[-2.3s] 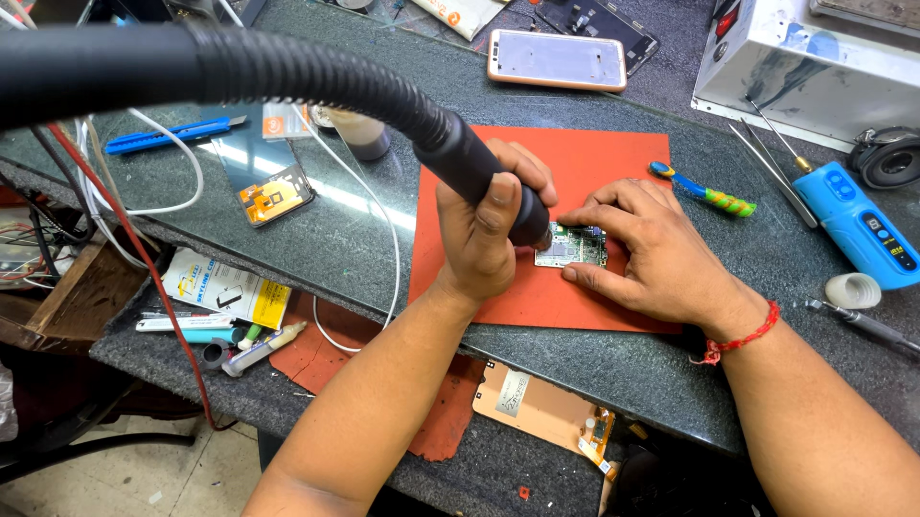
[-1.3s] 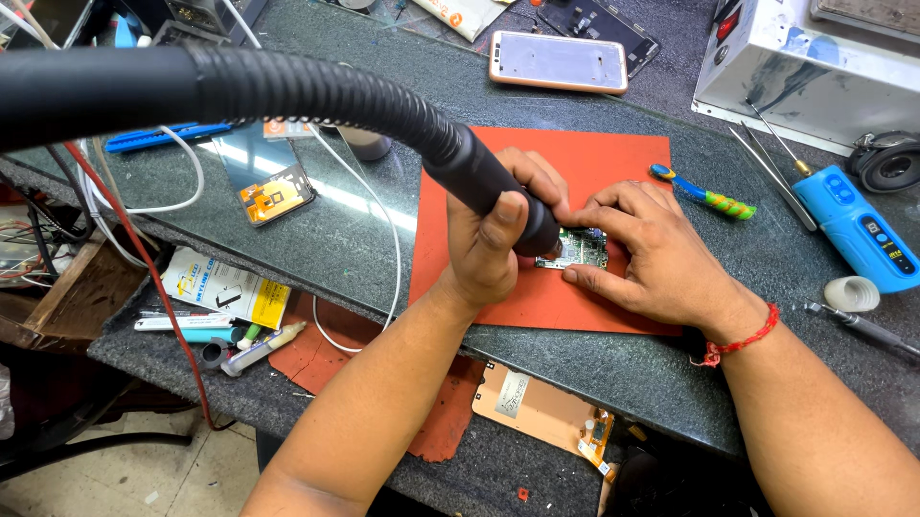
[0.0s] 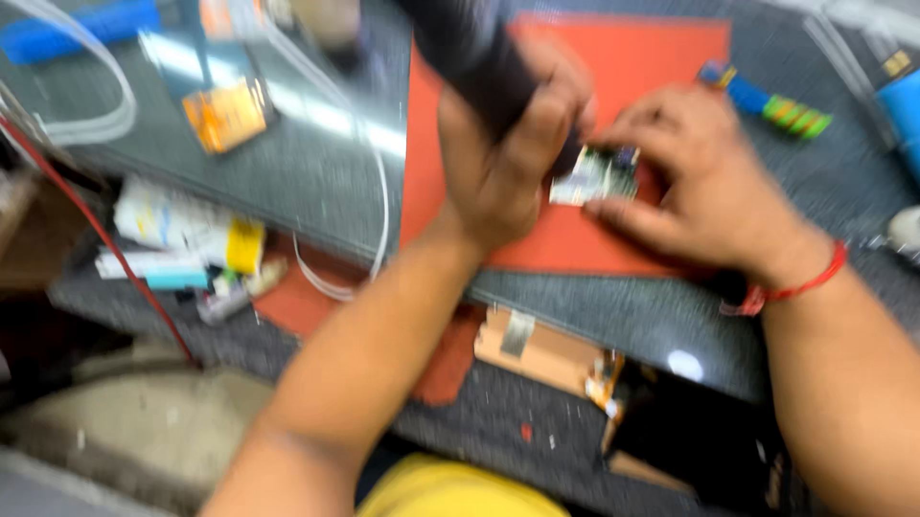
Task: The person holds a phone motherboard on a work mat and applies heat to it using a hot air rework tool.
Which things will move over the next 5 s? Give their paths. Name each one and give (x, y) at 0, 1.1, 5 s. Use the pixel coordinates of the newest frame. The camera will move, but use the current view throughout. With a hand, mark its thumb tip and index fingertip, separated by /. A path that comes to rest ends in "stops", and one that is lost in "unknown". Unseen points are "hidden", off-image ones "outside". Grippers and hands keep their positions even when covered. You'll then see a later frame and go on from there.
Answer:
black hot air rework gun with ribbed hose: (496, 89) (498, 105) (598, 173)
left hand: (549, 103)/(562, 129) (550, 119)/(566, 140) (583, 146)/(606, 145)

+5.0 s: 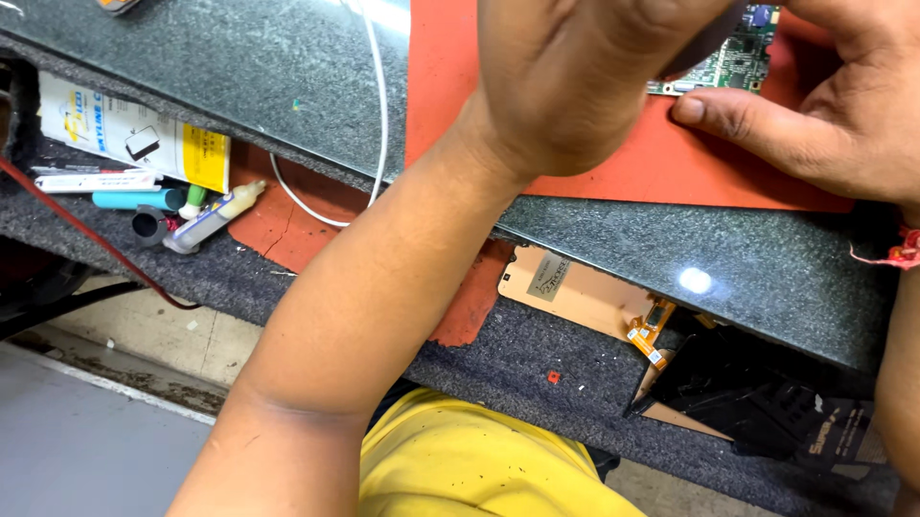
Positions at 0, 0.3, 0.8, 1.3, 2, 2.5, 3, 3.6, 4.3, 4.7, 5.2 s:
black hot air rework gun with ribbed hose: (704, 43) hidden hidden hidden hidden hidden hidden outside outside outside outside
left hand: outside outside/(714, 7) unknown
right hand: (674, 105)/(680, 9) (667, 105)/(677, 30) (674, 104)/(683, 15) (676, 106)/(690, 38) (673, 106)/(689, 41) (672, 107)/(680, 18) (663, 110)/(665, 15) (671, 485)/(660, 418) (603, 508)/(598, 467) outside/(621, 489) (686, 156)/(720, 20)

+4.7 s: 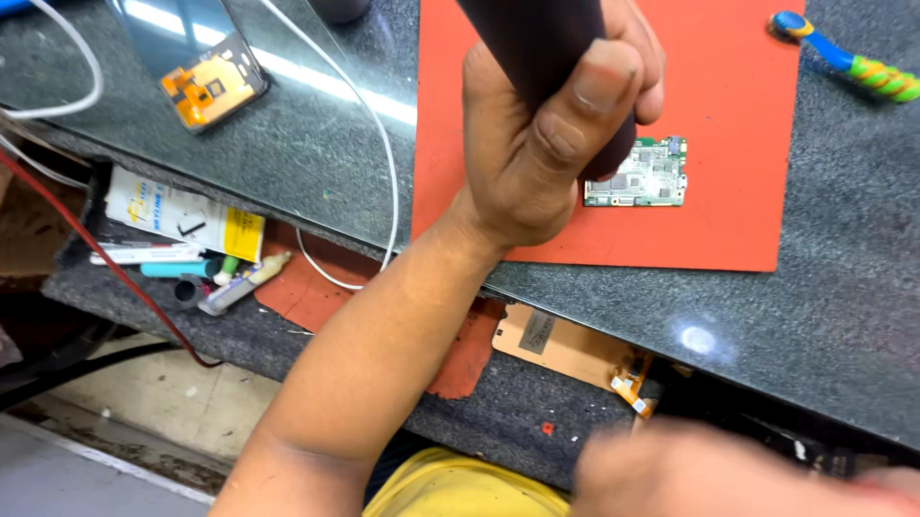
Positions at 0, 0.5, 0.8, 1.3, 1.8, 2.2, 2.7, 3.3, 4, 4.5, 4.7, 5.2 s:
black hot air rework gun with ribbed hose: (549, 50) (533, 9) outside (576, 29) (546, 18) (557, 29) (573, 12) (570, 35) (582, 83) (539, 49) (532, 54) (542, 79)
left hand: (588, 92)/(628, 111) (610, 34)/(654, 71) (619, 27)/(653, 62) (649, 84)/(664, 103) (607, 63)/(650, 79) (638, 80)/(659, 88) (624, 37)/(641, 95) (614, 59)/(636, 107) (535, 36)/(616, 83) (582, 81)/(627, 106) (587, 98)/(629, 99) (590, 115)/(637, 109)
right hand: outside (650, 227)/(668, 128) (646, 219)/(650, 140) (644, 218)/(671, 144) (640, 216)/(654, 133) (646, 220)/(664, 140) (643, 216)/(665, 135) (638, 217)/(661, 138) (632, 218)/(640, 139) (628, 218)/(643, 139) (630, 218)/(644, 140) (639, 215)/(652, 132)

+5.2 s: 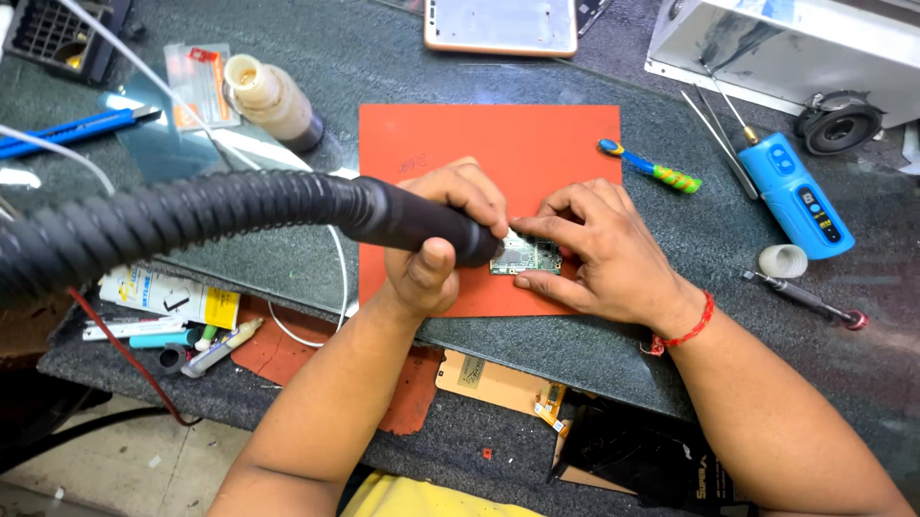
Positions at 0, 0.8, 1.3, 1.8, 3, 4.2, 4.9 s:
black hot air rework gun with ribbed hose: (421, 225) (450, 243) (440, 241) (440, 233) (434, 225) (432, 229) (429, 219)
left hand: (440, 257)/(492, 230) (470, 279)/(505, 240) (455, 277)/(505, 240) (447, 261)/(500, 234) stops

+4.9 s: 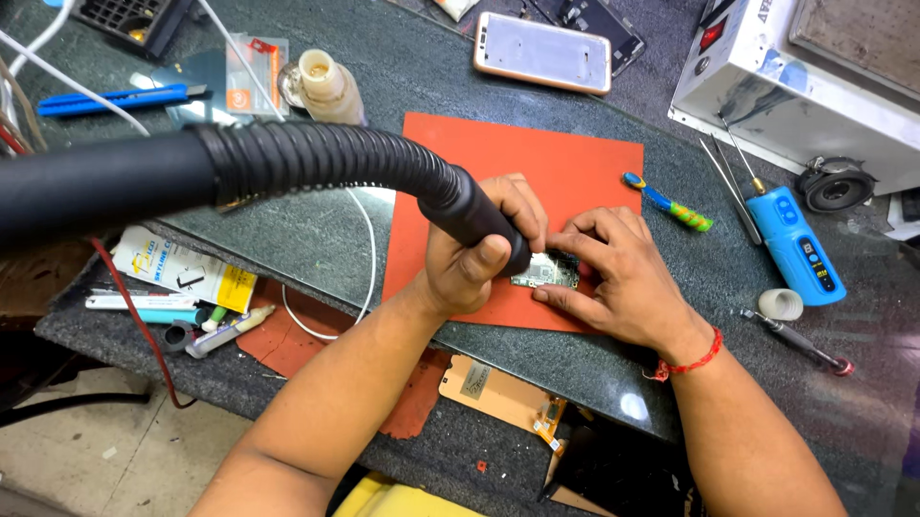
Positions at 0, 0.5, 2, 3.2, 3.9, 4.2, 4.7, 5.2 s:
black hot air rework gun with ribbed hose: (474, 218) (478, 218) (479, 233) (486, 237) (487, 230) (486, 229) (483, 232) (490, 236)
left hand: (498, 253)/(527, 240) (509, 249)/(529, 236) (504, 258)/(529, 236) (513, 262)/(535, 239) (516, 256)/(534, 233) (511, 255)/(534, 239) (510, 256)/(531, 234) (503, 267)/(540, 256)

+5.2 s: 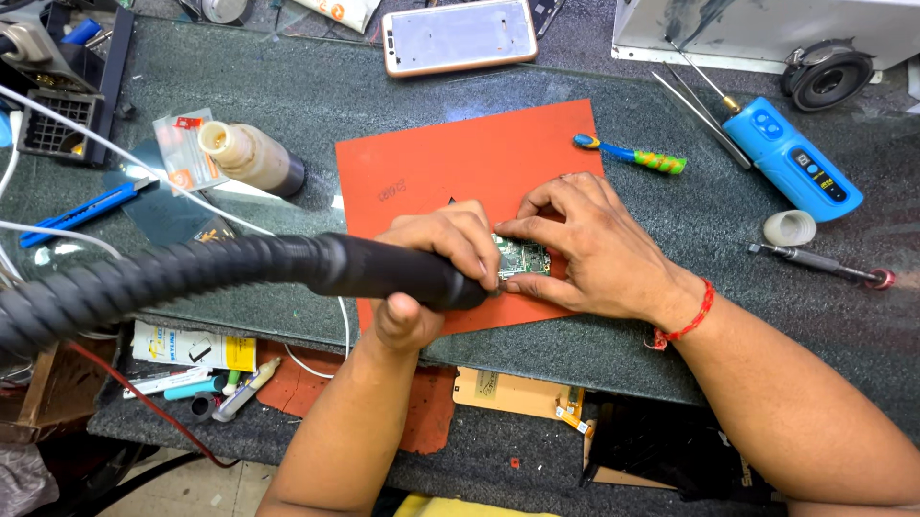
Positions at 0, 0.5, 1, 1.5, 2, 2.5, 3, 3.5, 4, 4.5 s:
black hot air rework gun with ribbed hose: (400, 273) (393, 272) (399, 283) (399, 280) (393, 274) (384, 260) (402, 276) (385, 266) (385, 261) (376, 256)
left hand: (403, 312)/(475, 270) (411, 301)/(466, 253) (422, 316)/(473, 261) (410, 307)/(467, 256) (412, 303)/(467, 254) (397, 298)/(461, 250) (422, 309)/(475, 260) (391, 294)/(459, 247) (398, 297)/(460, 250) (386, 293)/(456, 252)

